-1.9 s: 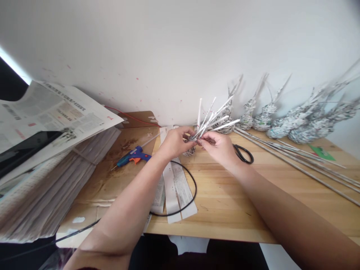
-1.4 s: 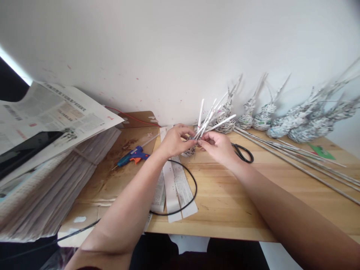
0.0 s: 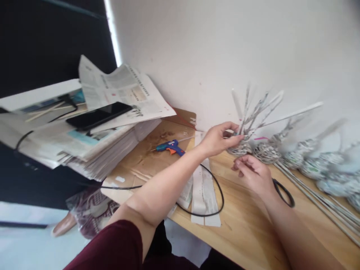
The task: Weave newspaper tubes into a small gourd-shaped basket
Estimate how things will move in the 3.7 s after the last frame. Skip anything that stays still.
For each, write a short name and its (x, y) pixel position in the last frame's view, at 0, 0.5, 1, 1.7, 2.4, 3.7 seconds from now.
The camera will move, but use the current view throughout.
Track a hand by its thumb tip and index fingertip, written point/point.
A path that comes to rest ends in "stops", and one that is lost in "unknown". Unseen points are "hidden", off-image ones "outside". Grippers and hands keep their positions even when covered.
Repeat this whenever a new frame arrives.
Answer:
gourd-shaped woven newspaper basket with splayed spokes: (241, 140) (243, 132) (255, 136) (230, 136) (232, 137) (234, 138)
blue hot glue gun with orange trigger: (170, 147) hidden hidden (287, 144) (269, 150) (265, 151)
left hand: (250, 139)/(238, 134) (248, 126)/(240, 124) (258, 129)/(244, 127) (234, 132)/(227, 131) (237, 131)/(228, 131) (240, 133)/(228, 130)

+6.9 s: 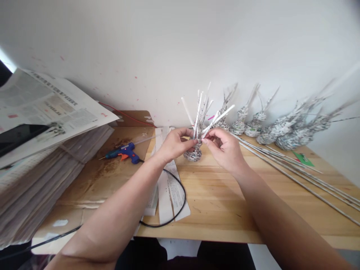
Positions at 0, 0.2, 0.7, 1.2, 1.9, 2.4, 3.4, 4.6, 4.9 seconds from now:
right hand: (203, 139)/(205, 140) (202, 140)/(203, 140) (201, 141)/(202, 141) (201, 141)/(203, 142) (199, 142)/(201, 142) (200, 139)/(205, 141) (198, 141)/(201, 141) (204, 135)/(204, 140) (199, 145)/(199, 145)

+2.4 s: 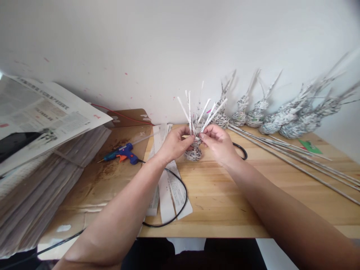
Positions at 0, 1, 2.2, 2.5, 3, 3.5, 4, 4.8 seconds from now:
left hand: (197, 137)/(195, 136) (197, 141)/(194, 139) (198, 142)/(194, 138) (199, 143)/(194, 139) (199, 144)/(194, 139) stops
right hand: (198, 134)/(203, 136) (196, 136)/(200, 136) (202, 129)/(202, 134) (198, 141)/(198, 141) (197, 142)/(197, 142) stops

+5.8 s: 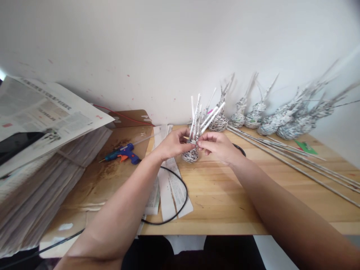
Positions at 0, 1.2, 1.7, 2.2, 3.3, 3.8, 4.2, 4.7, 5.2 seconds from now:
left hand: (196, 147)/(195, 139) (198, 145)/(195, 134) (198, 144)/(196, 135) (200, 146)/(196, 138) (194, 139)/(193, 136) (194, 146)/(198, 139) (193, 134)/(189, 132) (189, 124)/(184, 134) (199, 147)/(200, 135)
right hand: (196, 143)/(198, 144) (199, 143)/(202, 141) (198, 143)/(201, 142) (197, 143)/(198, 142) (198, 136)/(198, 137) (196, 138)/(198, 139) (197, 135)/(202, 137) (198, 136)/(200, 136) (199, 137)/(195, 136)

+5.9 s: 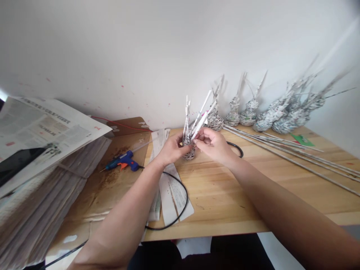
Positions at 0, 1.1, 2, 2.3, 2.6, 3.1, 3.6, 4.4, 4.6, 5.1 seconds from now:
left hand: (193, 148)/(195, 137) (196, 151)/(194, 144) (192, 150)/(194, 147) (194, 148)/(193, 139) (194, 146)/(193, 134) (194, 146)/(196, 140) (194, 139)/(187, 134) (193, 141)/(190, 142) stops
right hand: (193, 140)/(194, 139) (191, 143)/(192, 143) (190, 142)/(188, 134) (191, 142)/(193, 138) (194, 139)/(196, 136) (194, 140)/(192, 139) (194, 139)/(196, 139) stops

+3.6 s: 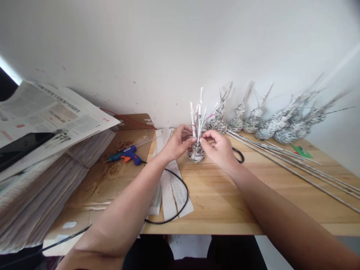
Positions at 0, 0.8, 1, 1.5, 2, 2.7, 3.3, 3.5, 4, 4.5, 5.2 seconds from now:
left hand: (200, 139)/(192, 134) (198, 141)/(195, 142) (196, 142)/(196, 141) (197, 142)/(196, 140) (198, 141)/(194, 141) (194, 131)/(188, 132) (196, 141)/(189, 134) (197, 141)/(191, 134) (197, 135)/(188, 134) (199, 139)/(192, 139) (196, 138)/(192, 138)
right hand: (200, 140)/(201, 140) (199, 139)/(201, 141) (199, 140)/(201, 141) (196, 141)/(201, 141) (195, 146)/(200, 140) (194, 145)/(196, 134) (193, 147)/(194, 136) (193, 146)/(195, 138) (190, 150)/(191, 135) (187, 155)/(189, 138) (189, 150)/(189, 141)

